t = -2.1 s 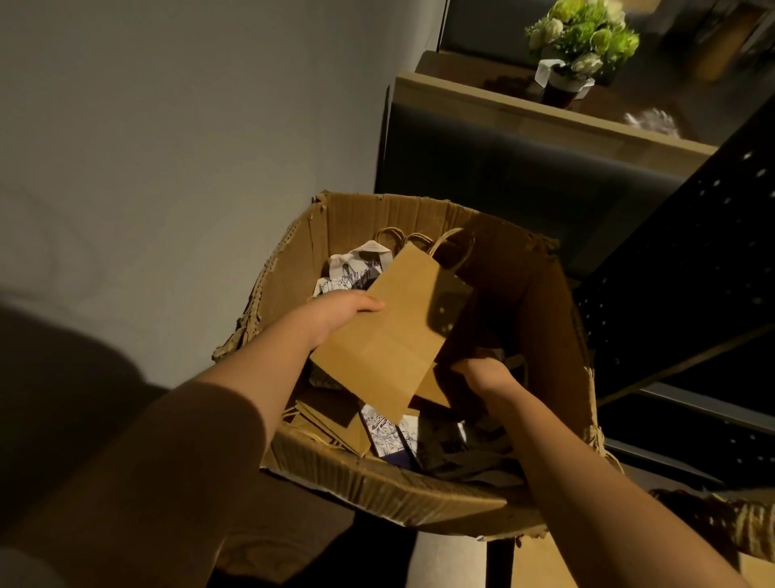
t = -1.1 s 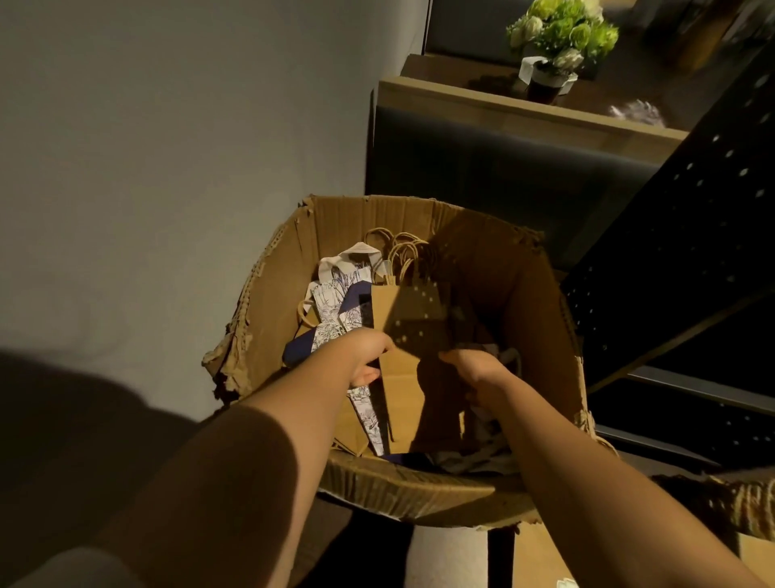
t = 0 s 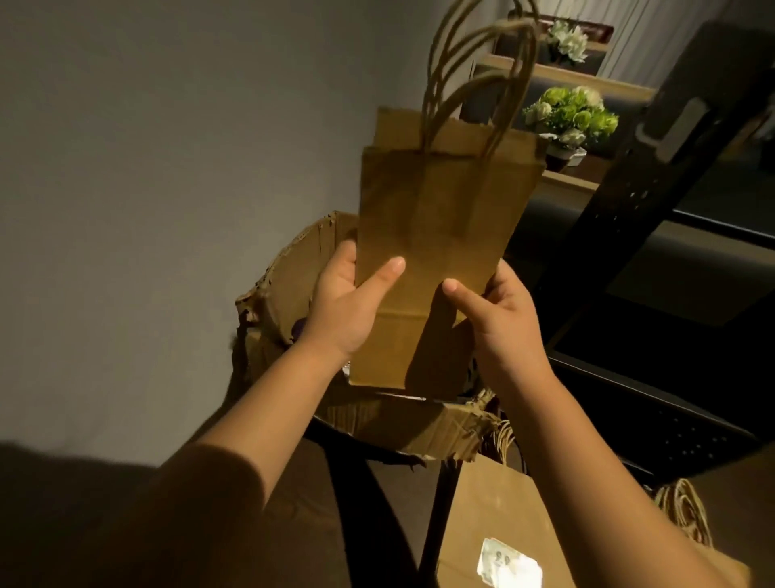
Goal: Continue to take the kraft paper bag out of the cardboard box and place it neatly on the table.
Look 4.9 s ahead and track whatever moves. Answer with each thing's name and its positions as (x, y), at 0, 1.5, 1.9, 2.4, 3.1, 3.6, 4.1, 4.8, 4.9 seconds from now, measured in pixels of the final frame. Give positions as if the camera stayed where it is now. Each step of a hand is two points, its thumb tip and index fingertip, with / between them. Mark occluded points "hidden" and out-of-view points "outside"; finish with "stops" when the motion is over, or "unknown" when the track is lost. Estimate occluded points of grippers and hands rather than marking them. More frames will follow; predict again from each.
small stack of plain kraft paper bags: (430, 261) (383, 501) (393, 482) (619, 564) outside outside outside outside outside
left hand: (400, 256)/(386, 228) (354, 492)/(350, 475) (367, 472)/(366, 476) (559, 503)/(561, 481) outside outside outside (774, 549)/(774, 530) (705, 496)/(707, 478)
right hand: (444, 275)/(453, 252) (400, 497)/(402, 475) (418, 482)/(418, 463) (618, 551)/(628, 531) outside outside outside (771, 528)/(768, 536) (705, 476)/(701, 481)

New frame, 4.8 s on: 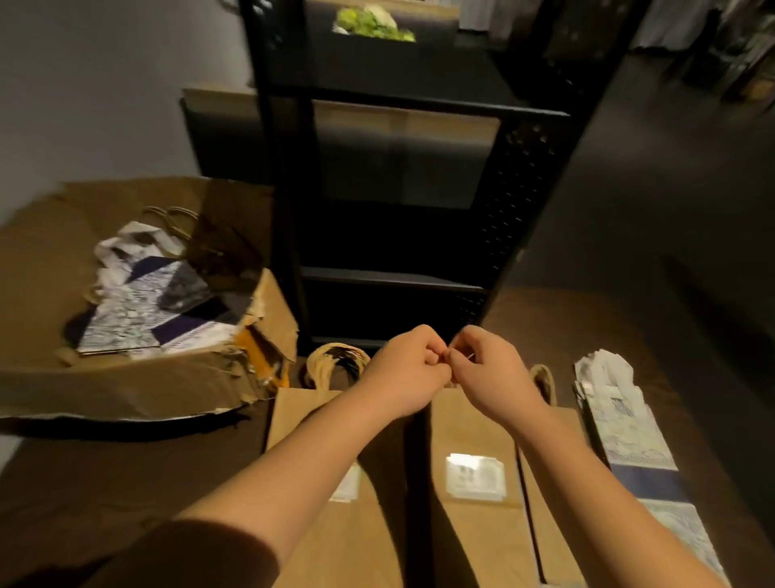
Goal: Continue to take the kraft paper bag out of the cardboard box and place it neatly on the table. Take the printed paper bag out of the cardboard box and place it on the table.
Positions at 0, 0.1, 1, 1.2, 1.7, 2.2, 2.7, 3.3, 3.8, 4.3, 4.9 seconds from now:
stack of blue-and-white printed bags: (163, 309) (163, 309) (163, 309) (163, 309) (165, 322) (150, 313) (114, 255) (76, 200) (148, 212) (120, 262) (48, 282)
left hand: (445, 364)/(449, 350) (383, 342)/(387, 327) (117, 362)/(139, 352) (103, 356)/(117, 352) (86, 320)/(86, 321) (116, 268)/(121, 278) (37, 230)/(54, 213) outside (15, 233)/(8, 217) outside/(15, 227) outside
right hand: (448, 349)/(447, 356) (384, 326)/(384, 331) (161, 310)/(155, 314) (177, 330)/(181, 334) (194, 343)/(206, 341) (141, 349)/(159, 327) (169, 266)/(174, 268) (164, 216)/(179, 238) (181, 229)/(174, 220) (156, 247)/(152, 245) (199, 306)/(218, 308)

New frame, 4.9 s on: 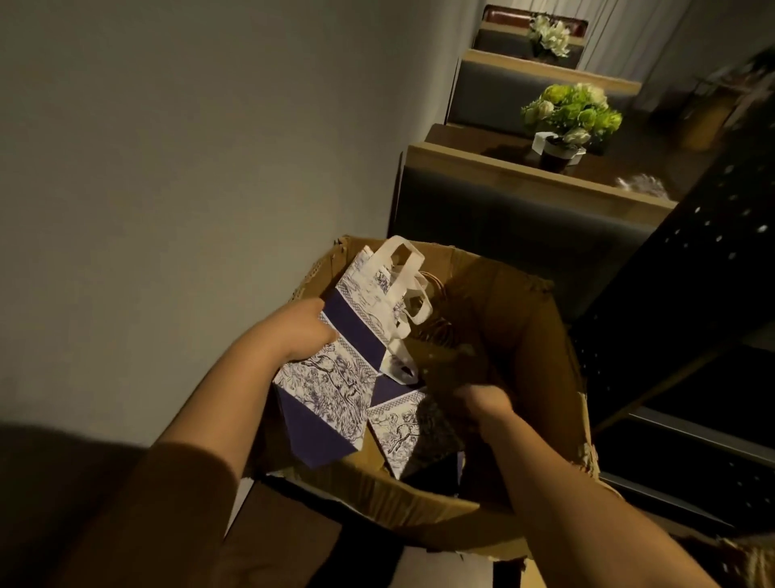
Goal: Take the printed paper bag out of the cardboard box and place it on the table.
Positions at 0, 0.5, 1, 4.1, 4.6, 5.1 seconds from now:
stack of blue-and-white printed bags: (349, 346) (378, 341) (455, 342) hidden outside outside
left hand: (335, 331)/(336, 324) (356, 333)/(358, 331) (418, 333)/(414, 313) unknown
right hand: (460, 398)/(467, 399) (422, 382)/(415, 366) (511, 357)/(469, 354) unknown

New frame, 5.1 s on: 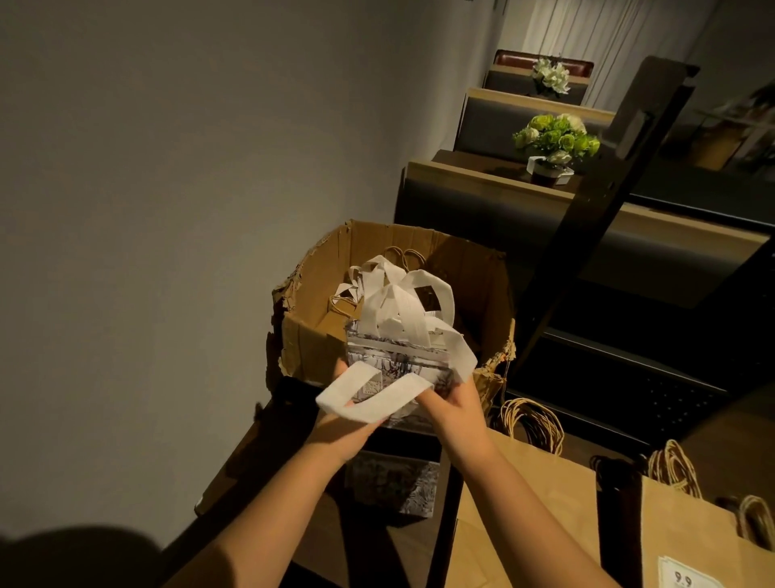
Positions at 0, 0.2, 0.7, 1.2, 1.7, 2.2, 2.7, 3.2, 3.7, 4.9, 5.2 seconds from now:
stack of blue-and-white printed bags: (397, 400) (397, 398) (426, 381) (506, 395) (771, 516) outside outside outside outside outside outside
left hand: (382, 408)/(364, 387) (380, 388)/(361, 368) (430, 360)/(407, 314) (521, 332)/(534, 323) outside/(755, 388) outside outside outside outside outside outside
right hand: (403, 374)/(420, 333) (411, 366)/(418, 338) (491, 268)/(483, 277) (652, 279)/(612, 277) outside outside outside outside outside outside outside

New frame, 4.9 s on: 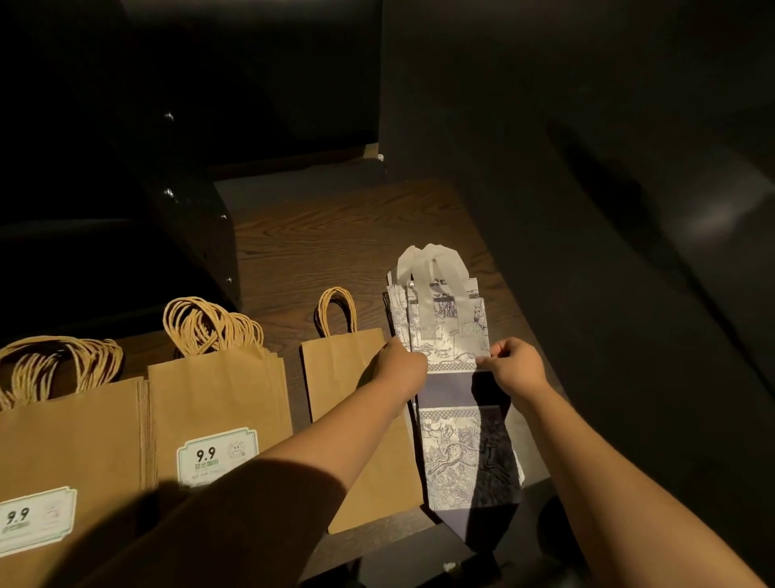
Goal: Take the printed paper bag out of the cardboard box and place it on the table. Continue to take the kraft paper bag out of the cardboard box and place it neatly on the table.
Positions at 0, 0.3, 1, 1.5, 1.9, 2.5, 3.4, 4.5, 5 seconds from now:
stack of blue-and-white printed bags: (455, 394) (478, 392) (459, 384) (466, 385) (456, 386) (449, 386) (458, 400) outside hidden
left hand: (413, 361)/(396, 335) (415, 363)/(402, 341) (413, 357)/(399, 330) (413, 359)/(408, 338) (406, 348)/(406, 339) (411, 343)/(399, 323) (429, 382)/(404, 365) outside outside
right hand: (478, 361)/(493, 357) (518, 352)/(525, 352) (483, 343)/(500, 349) (497, 348)/(504, 346) (479, 351)/(487, 347) (464, 316)/(452, 330) (499, 383)/(501, 391) outside outside

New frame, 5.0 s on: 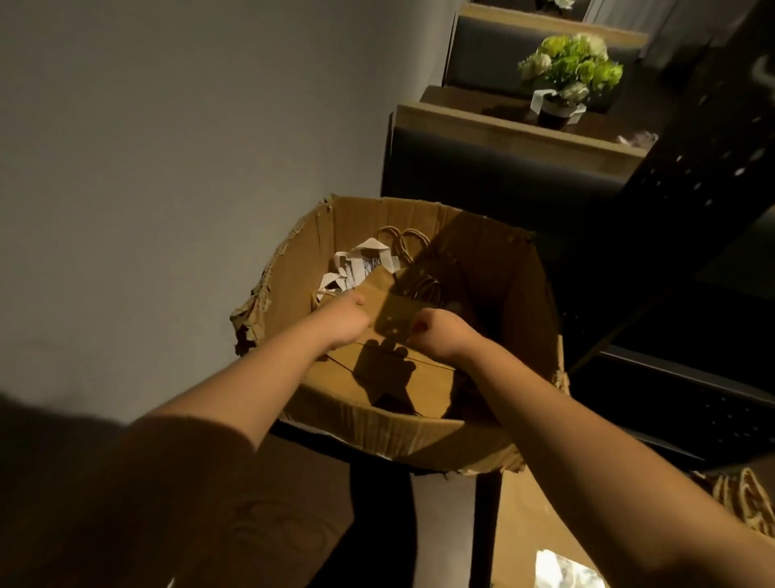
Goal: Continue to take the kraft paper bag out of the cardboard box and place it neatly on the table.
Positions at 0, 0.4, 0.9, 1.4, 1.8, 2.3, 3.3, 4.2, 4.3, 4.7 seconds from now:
bunch of kraft paper bags: (363, 370) (363, 370) (363, 369) (366, 358) (357, 361) (349, 332) (331, 281) (355, 347) (367, 338) (366, 287)
plain kraft paper bag: (394, 337) (394, 337) (392, 346) (408, 350) (432, 327) (442, 298) (474, 233) (453, 293) (440, 286) (489, 191)

